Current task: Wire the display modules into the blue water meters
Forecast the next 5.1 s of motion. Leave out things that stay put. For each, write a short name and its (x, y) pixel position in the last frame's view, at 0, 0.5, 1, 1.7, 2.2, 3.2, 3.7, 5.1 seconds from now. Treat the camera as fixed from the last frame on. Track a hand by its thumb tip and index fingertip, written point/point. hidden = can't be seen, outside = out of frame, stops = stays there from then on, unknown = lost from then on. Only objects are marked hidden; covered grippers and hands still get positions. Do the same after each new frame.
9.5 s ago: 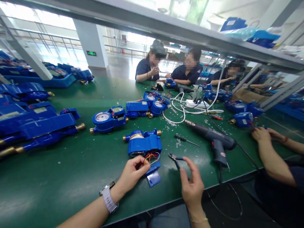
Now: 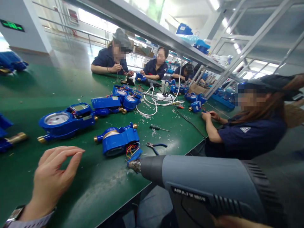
blue display module with coloured wires: (135, 158) (135, 158) (137, 161) (136, 160) (135, 160) (133, 164) stops
grey and black heat gun: hidden (196, 133) (179, 121) (175, 120) (175, 120) hidden hidden hidden
left hand: (82, 155)/(84, 154) (112, 159)/(113, 160) (130, 158)/(129, 161) (126, 155)/(129, 162) (129, 155)/(127, 157) (130, 155)/(129, 156) (129, 156)/(131, 157) (130, 156)/(131, 159)

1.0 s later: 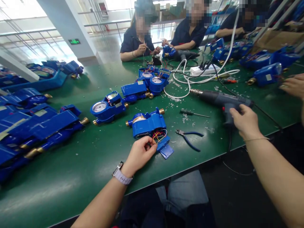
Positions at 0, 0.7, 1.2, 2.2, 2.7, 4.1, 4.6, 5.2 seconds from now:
blue display module with coloured wires: (165, 148) (163, 147) (163, 146) (160, 150) (161, 152) (162, 151) (160, 153) (160, 154)
grey and black heat gun: (227, 103) (220, 101) stops
right hand: (227, 108)/(233, 106) (159, 147)/(165, 146) (158, 146)/(157, 143) (159, 145)/(155, 143) (158, 142)/(154, 141) (161, 138)/(162, 141) (158, 141)/(154, 142) (159, 141)/(158, 143)

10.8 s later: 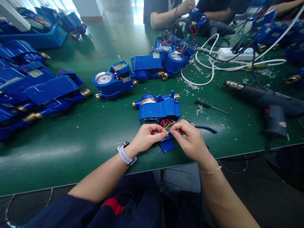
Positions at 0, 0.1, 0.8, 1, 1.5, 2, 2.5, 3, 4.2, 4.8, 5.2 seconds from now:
right hand: (172, 130)/(171, 134) (172, 130)/(171, 134) (170, 132)/(169, 134) (169, 133)/(168, 136) (178, 125)/(174, 128) (175, 138)/(171, 136) (172, 137)/(169, 130) (174, 132)/(170, 130) stops

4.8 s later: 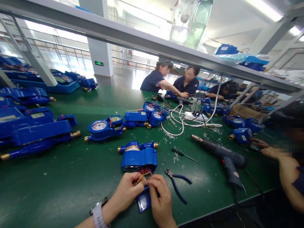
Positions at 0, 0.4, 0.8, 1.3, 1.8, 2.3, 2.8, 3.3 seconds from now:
blue display module with coloured wires: (144, 198) (144, 198) (143, 199) (149, 192) (149, 190) (151, 188) (153, 186) (153, 188)
left hand: (148, 182)/(143, 187) (146, 181)/(146, 186) (148, 183)/(143, 187) (146, 178)/(142, 182) (145, 182)/(145, 178) (142, 178)/(141, 163) (143, 180)/(142, 175) (145, 184)/(146, 187)
right hand: (152, 184)/(146, 184) (153, 183)/(148, 185) (153, 184)/(147, 185) (158, 179)/(154, 180) (155, 183)/(155, 184) (144, 186)/(144, 184) (147, 185)/(147, 182) (222, 177)/(232, 173)

